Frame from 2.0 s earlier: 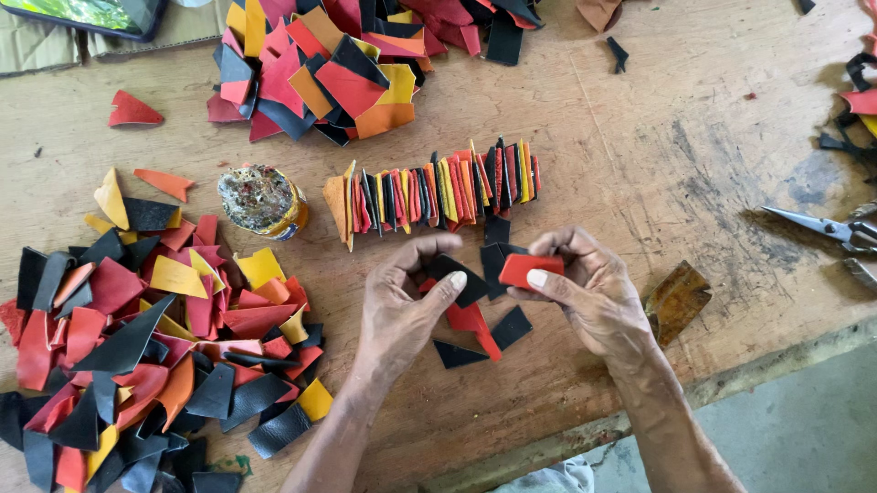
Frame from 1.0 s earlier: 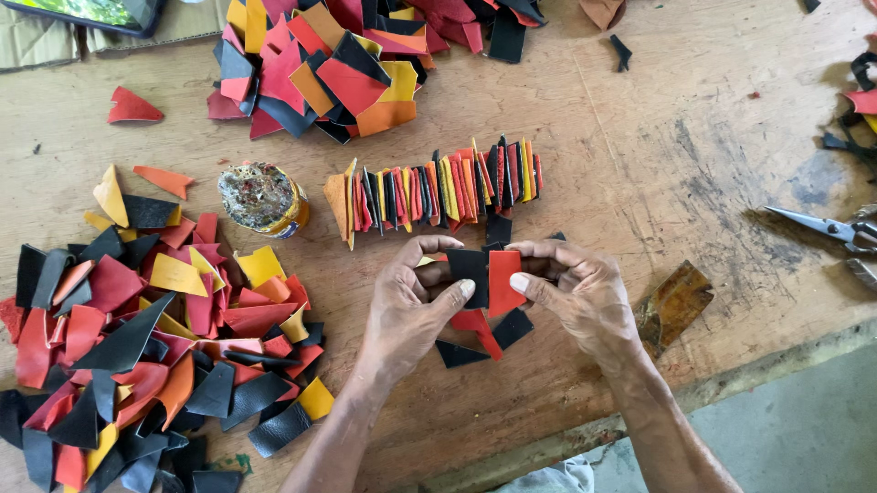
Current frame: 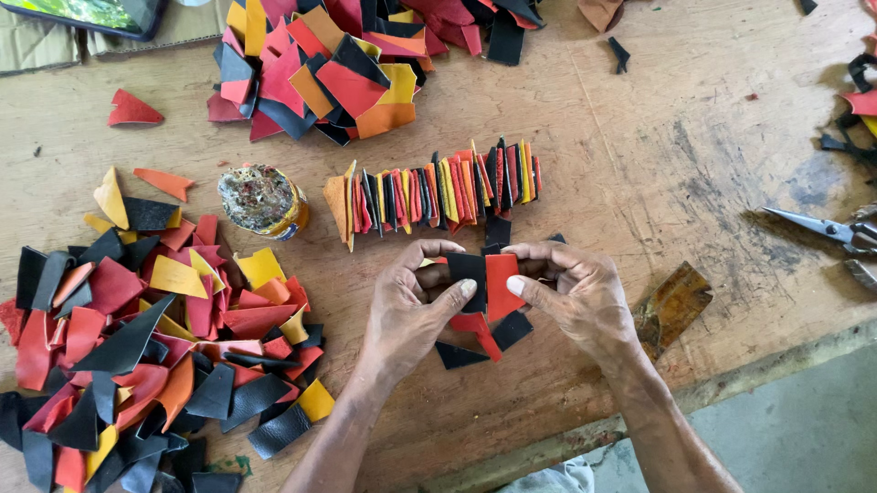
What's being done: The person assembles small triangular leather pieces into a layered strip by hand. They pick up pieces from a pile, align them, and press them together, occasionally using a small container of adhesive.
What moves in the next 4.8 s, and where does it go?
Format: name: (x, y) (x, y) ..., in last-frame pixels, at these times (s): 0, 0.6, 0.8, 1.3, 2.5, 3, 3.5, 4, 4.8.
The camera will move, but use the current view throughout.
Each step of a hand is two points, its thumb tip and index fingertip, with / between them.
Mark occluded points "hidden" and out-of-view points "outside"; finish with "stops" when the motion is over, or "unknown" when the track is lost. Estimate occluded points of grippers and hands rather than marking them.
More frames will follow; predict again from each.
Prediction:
red rectangular leather piece: (503, 285) (508, 275) (508, 275) (509, 263) (505, 260) (504, 261) (505, 258) (503, 262) (498, 262)
black four-sided leather piece: (466, 279) (471, 280) (469, 279) (471, 264) (466, 259) (464, 260) (467, 256) (465, 267) (460, 263)
left hand: (472, 284)/(462, 249) (474, 286)/(465, 252) (472, 287)/(462, 253) (471, 282)/(463, 248) (470, 291)/(459, 241) (472, 290)/(457, 243) (471, 286)/(466, 261) (476, 291)/(474, 263) (470, 282)/(465, 262)
right hand: (512, 289)/(510, 255) (518, 279)/(516, 248) (518, 279)/(517, 247) (505, 289)/(517, 227) (499, 285)/(504, 247) (495, 284)/(504, 248) (499, 283)/(502, 246) (495, 284)/(496, 255) (493, 284)/(493, 253)

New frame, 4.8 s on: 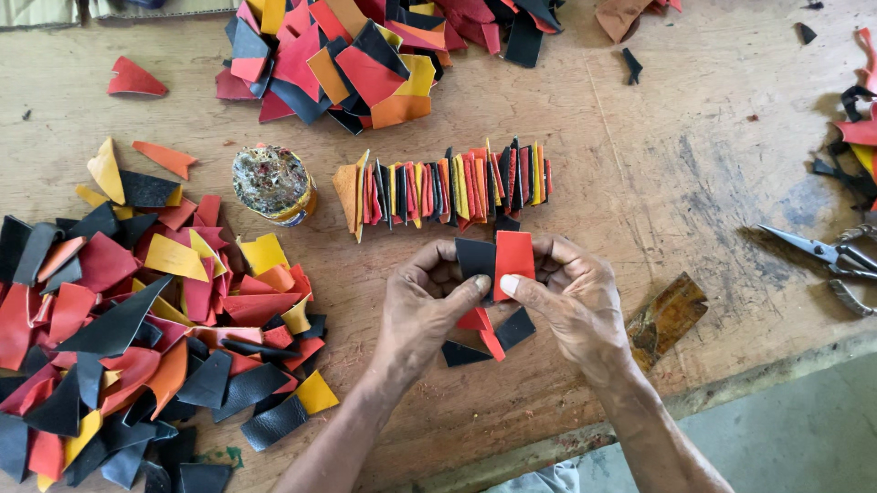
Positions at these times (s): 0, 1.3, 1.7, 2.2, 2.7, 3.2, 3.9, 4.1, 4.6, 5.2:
red rectangular leather piece: (514, 263) (512, 283) (509, 284) (513, 284) (520, 271) (504, 269) (493, 273) (521, 256) (393, 102) (393, 102)
black four-sided leather piece: (476, 262) (476, 290) (474, 289) (483, 294) (486, 276) (468, 270) (463, 287) (497, 278) (416, 85) (416, 85)
left hand: (485, 281)/(480, 261) (479, 280)/(472, 260) (480, 278)/(471, 260) (479, 279)/(484, 273) (490, 293)/(489, 250) (485, 295)/(486, 274) (454, 254)/(466, 246) (375, 218)/(396, 214) (401, 227)/(409, 226) (428, 246)/(416, 279)
right hand: (509, 285)/(508, 254) (506, 285)/(506, 275) (504, 285)/(507, 278) (510, 280)/(503, 279) (522, 269)/(508, 262) (504, 298)/(500, 277) (494, 297)/(489, 269) (534, 257)/(522, 243) (541, 197)/(524, 171) (545, 270)/(547, 242)

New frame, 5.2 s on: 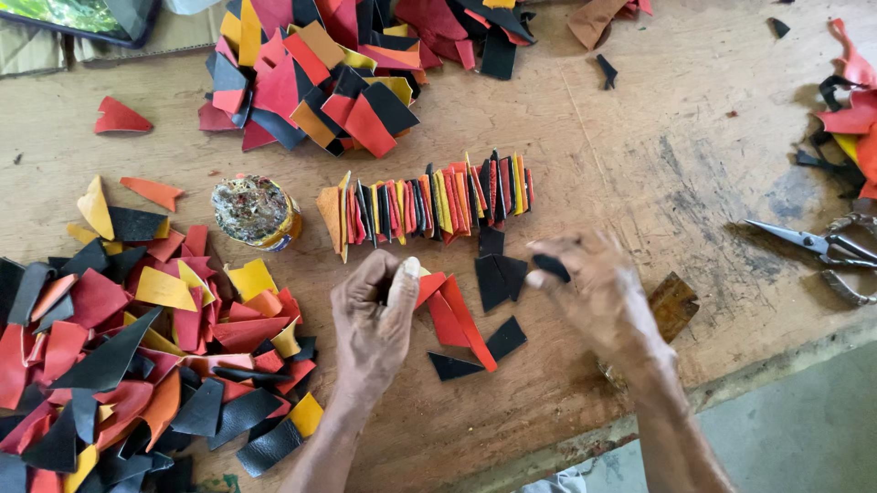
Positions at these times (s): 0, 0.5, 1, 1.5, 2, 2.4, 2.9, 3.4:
red triangular leather piece: (429, 286) (429, 286) (425, 289) (407, 289) (391, 269) (382, 270) (387, 258) (429, 277)
pale yellow leather piece: (421, 270) (421, 270) (421, 270) (431, 286) (438, 291) (438, 277) (436, 253) (450, 246)
black tapered leather piece: (491, 282) (491, 291) (505, 286) (513, 281) (502, 297) stops
left hand: (410, 264)/(400, 297) (405, 255)/(407, 252) (433, 304)/(420, 272) (411, 296)/(402, 292) (414, 269)/(412, 260) (415, 285)/(406, 260) (408, 259)/(392, 237) (423, 270)/(441, 236)
right hand: (531, 280)/(531, 252) (502, 290)/(496, 277) (513, 294)/(514, 279) (519, 278)/(503, 261) (515, 290)/(505, 278) (561, 256)/(557, 241) (596, 269)/(578, 254) (550, 225)/(554, 200)

